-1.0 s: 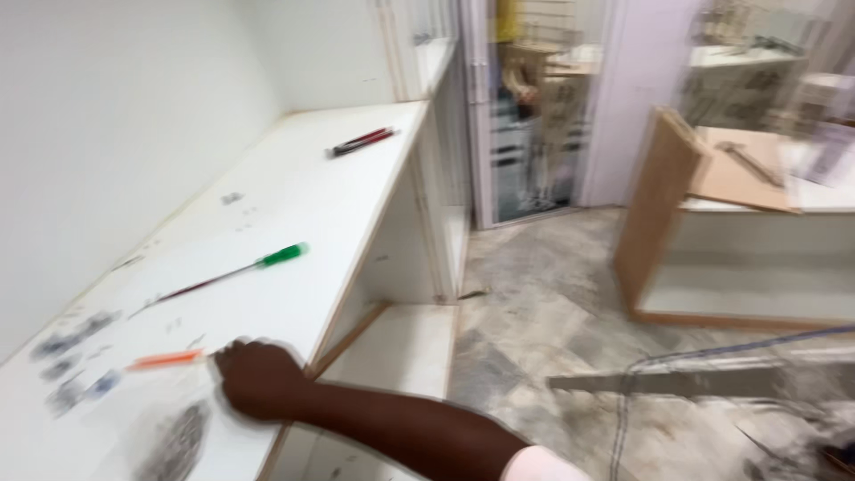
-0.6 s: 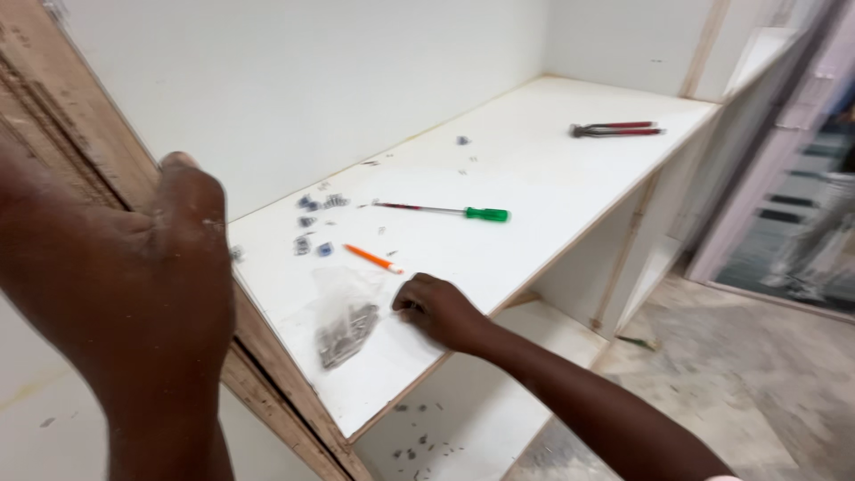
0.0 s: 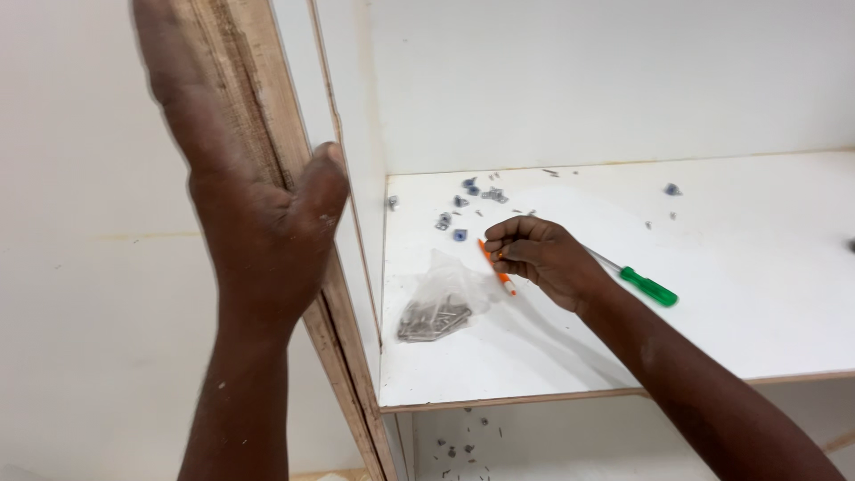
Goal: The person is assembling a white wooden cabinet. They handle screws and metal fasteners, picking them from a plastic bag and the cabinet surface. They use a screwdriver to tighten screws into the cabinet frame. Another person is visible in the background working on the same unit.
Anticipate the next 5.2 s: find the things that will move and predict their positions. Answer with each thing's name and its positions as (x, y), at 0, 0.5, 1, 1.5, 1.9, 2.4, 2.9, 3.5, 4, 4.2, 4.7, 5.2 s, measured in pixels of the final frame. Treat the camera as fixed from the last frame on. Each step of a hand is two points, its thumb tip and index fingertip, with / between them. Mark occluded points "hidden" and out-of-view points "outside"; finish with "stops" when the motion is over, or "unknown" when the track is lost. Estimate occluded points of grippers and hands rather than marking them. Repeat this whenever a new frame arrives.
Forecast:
green-handled screwdriver: (615, 266) (615, 266) (615, 266) (615, 266) (623, 248) (603, 272) (598, 278) (598, 274) (595, 273) (590, 277) (588, 259) (587, 267)
small metal shelf bracket: (496, 253) (486, 314) (487, 373) (508, 307) (521, 264) (506, 259) (507, 259) (509, 262) (513, 260) (510, 256) (534, 229) (560, 229)
left hand: (308, 181)/(171, 78) (314, 178)/(179, 79) (485, 411)/(481, 382) (505, 345)/(506, 345) (523, 265)/(518, 262) (508, 264)/(502, 257) (510, 267)/(505, 255) (506, 266)/(506, 259) (512, 264)/(513, 255) (512, 262)/(509, 255) (536, 239)/(539, 235) (570, 229)/(561, 230)
right hand: (507, 251)/(493, 240) (500, 312)/(492, 306) (482, 380)/(488, 371) (564, 298)/(572, 273) (651, 272)/(652, 264) (646, 289)/(637, 281) (643, 294)/(634, 285) (646, 292)/(632, 277) (644, 287)/(631, 272) (641, 280)/(632, 281) (629, 273)/(629, 267) (620, 280)/(622, 268)

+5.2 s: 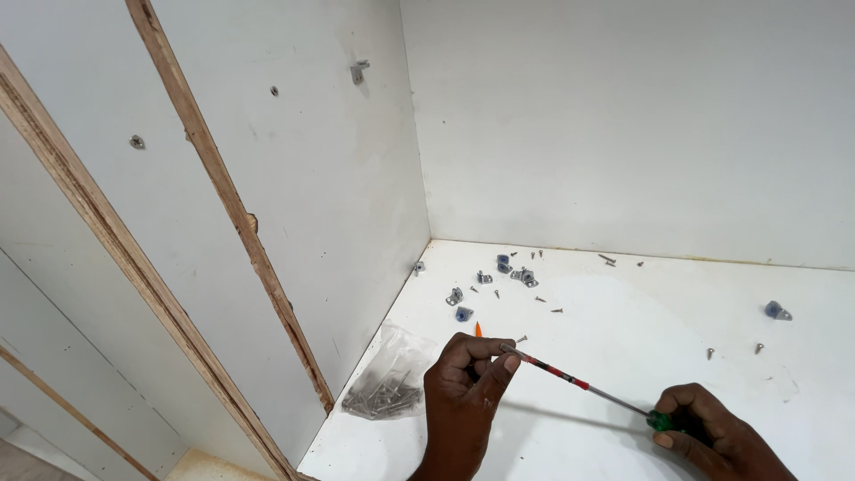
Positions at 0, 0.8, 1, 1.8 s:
green-handled screwdriver: (604, 395) (599, 392) (600, 399) (622, 375)
small metal shelf bracket: (508, 350) (516, 351) (518, 352) (525, 294)
left hand: (516, 355)/(512, 351) (527, 361)/(509, 353) (529, 362)/(508, 352) (529, 416)/(538, 394)
right hand: (652, 427)/(665, 411) (647, 414)/(634, 412) (635, 432)/(627, 424) (677, 448)/(688, 435)

